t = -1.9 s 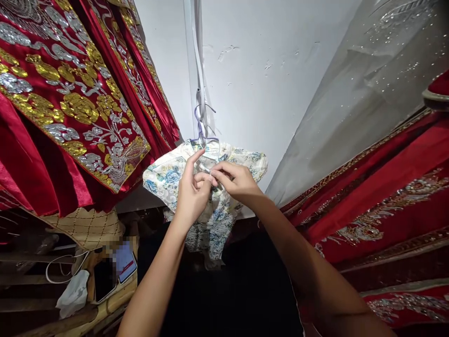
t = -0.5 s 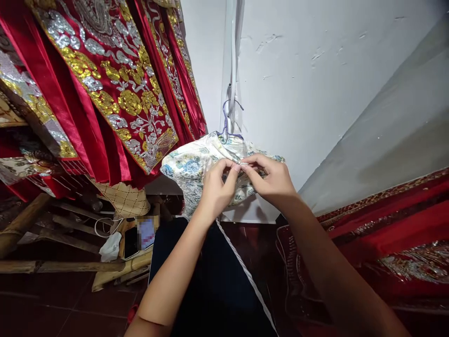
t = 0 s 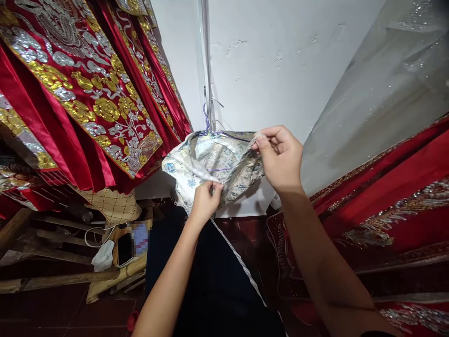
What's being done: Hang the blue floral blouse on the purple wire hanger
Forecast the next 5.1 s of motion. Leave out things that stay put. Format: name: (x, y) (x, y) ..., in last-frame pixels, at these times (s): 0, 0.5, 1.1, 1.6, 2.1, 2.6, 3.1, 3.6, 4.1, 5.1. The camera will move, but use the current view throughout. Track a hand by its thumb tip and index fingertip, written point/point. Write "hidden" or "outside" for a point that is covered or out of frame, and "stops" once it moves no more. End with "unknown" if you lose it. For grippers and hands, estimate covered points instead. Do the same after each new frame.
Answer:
blue floral blouse: (210, 170) (216, 180) (219, 175) (209, 176) (221, 210) (217, 237) (200, 207) (212, 209) (225, 207) (217, 201)
purple wire hanger: (209, 133) (209, 133) (214, 136) (208, 138) (185, 145) stops
left hand: (225, 185)/(223, 190) (191, 155)/(187, 141) (180, 162)/(181, 164) (186, 184)/(187, 178) (216, 199)/(220, 198) (218, 207)/(228, 205) (170, 218)/(172, 219) (185, 237)/(184, 242) (196, 248)/(195, 253) (184, 186)/(179, 192)
right hand: (256, 138)/(255, 140) (287, 151)/(280, 158) (278, 132)/(278, 132) (239, 149)/(244, 140) (220, 187)/(220, 202) (213, 224)/(216, 224) (223, 161)/(219, 154) (237, 174)/(236, 175) (253, 172)/(254, 174) (251, 173)/(255, 176)

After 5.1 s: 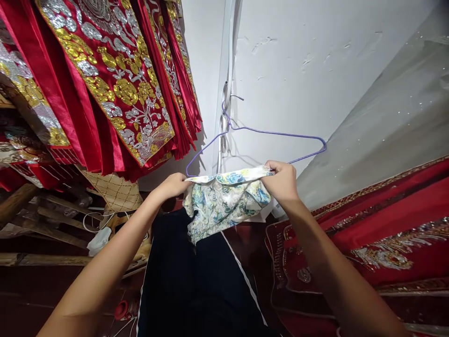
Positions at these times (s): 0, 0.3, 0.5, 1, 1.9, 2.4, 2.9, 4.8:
blue floral blouse: (224, 199) (216, 196) (215, 197) (222, 187) (232, 182) (228, 179) (219, 182) (178, 214)
purple wire hanger: (243, 148) (237, 147) (232, 146) (223, 139) (220, 133) (223, 132) (222, 133) (204, 151)
right hand: (264, 175)/(269, 179) (254, 181)/(256, 181) (258, 178)/(259, 158) (272, 161)/(268, 148) unknown

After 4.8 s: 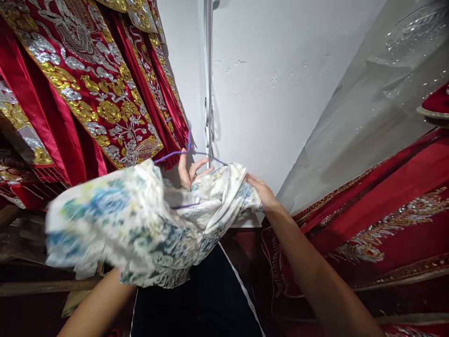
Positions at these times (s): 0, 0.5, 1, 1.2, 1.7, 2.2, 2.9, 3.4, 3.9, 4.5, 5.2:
blue floral blouse: (165, 225) (209, 186) (204, 197) (206, 197) (192, 193) (194, 196) (191, 191) (189, 193) (190, 192) (193, 188) (191, 186)
purple wire hanger: (189, 161) (219, 131) (204, 149) (208, 153) (206, 151) (202, 155) (192, 141) (196, 152) (198, 149) (201, 147) (201, 147)
right hand: (245, 176)/(240, 178) (275, 150)/(269, 154) (265, 159)/(260, 163) (277, 196)/(273, 195) (211, 219)/(216, 231) (220, 205)/(224, 218) (210, 199)/(217, 210) (210, 205)/(215, 216) (211, 200)/(216, 212) (210, 210)/(209, 217) (218, 151)/(218, 156)

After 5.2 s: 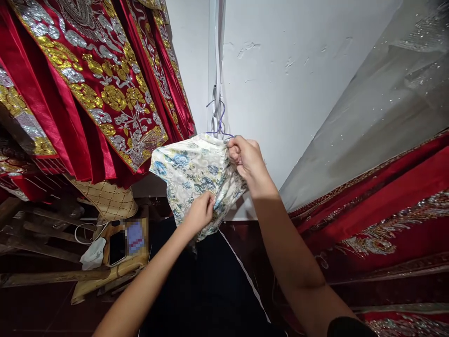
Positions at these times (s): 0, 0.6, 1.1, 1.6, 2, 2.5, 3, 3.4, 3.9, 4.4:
blue floral blouse: (200, 180) (209, 190) (208, 189) (202, 186) (217, 206) (216, 243) (203, 208) (201, 212) (211, 207) (218, 202)
left hand: (214, 203)/(215, 205) (214, 161)/(214, 165) (214, 156)/(214, 159) (147, 177)/(153, 187) (199, 208)/(199, 215) (232, 212)/(236, 217) (182, 207)/(173, 212) (180, 215)/(173, 224) (174, 195)/(172, 199) (182, 172)/(175, 181)
right hand: (230, 143)/(230, 148) (219, 165)/(218, 175) (211, 162)/(212, 170) (218, 206)/(220, 214) (225, 218)/(229, 229) (220, 226)/(214, 220) (230, 167)/(228, 157) (226, 176)/(226, 180) (257, 175)/(262, 179) (259, 177)/(264, 180)

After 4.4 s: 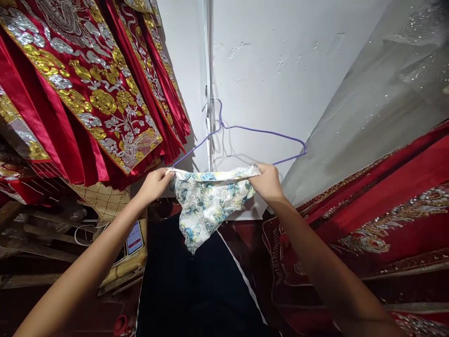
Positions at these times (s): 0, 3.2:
blue floral blouse: (210, 202) (243, 182)
purple wire hanger: (232, 147) (249, 117)
left hand: (175, 173)/(169, 182) (191, 140)/(198, 143)
right hand: (251, 176)/(256, 179) (319, 161)/(311, 165)

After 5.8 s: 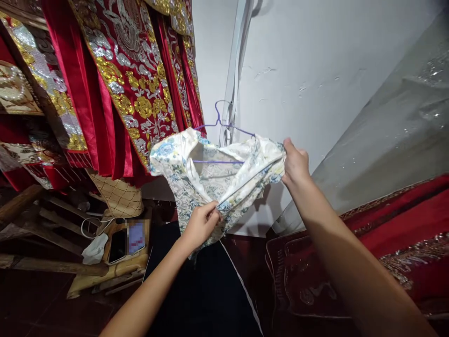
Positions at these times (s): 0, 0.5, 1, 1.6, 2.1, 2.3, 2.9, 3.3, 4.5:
blue floral blouse: (217, 184) (216, 187) (225, 200) (218, 196) (218, 196) (218, 198) (217, 198) (217, 198) (225, 205)
purple wire hanger: (219, 139) (222, 147) (229, 166) (224, 163) stops
left hand: (220, 210)/(223, 220) (223, 216)/(223, 227) (227, 237)/(234, 229) (216, 236)/(205, 234) (216, 234)/(206, 232) (212, 208)/(199, 204) (224, 230)/(218, 242) (223, 232)/(217, 246) (235, 172)/(235, 177)
right hand: (284, 135)/(283, 150) (288, 141)/(285, 155) (288, 174)/(282, 180) (212, 243)/(208, 239) (211, 242)/(209, 242) (217, 243)/(220, 251) (217, 245)/(218, 251) (215, 246)/(219, 254) (221, 238)/(223, 244)

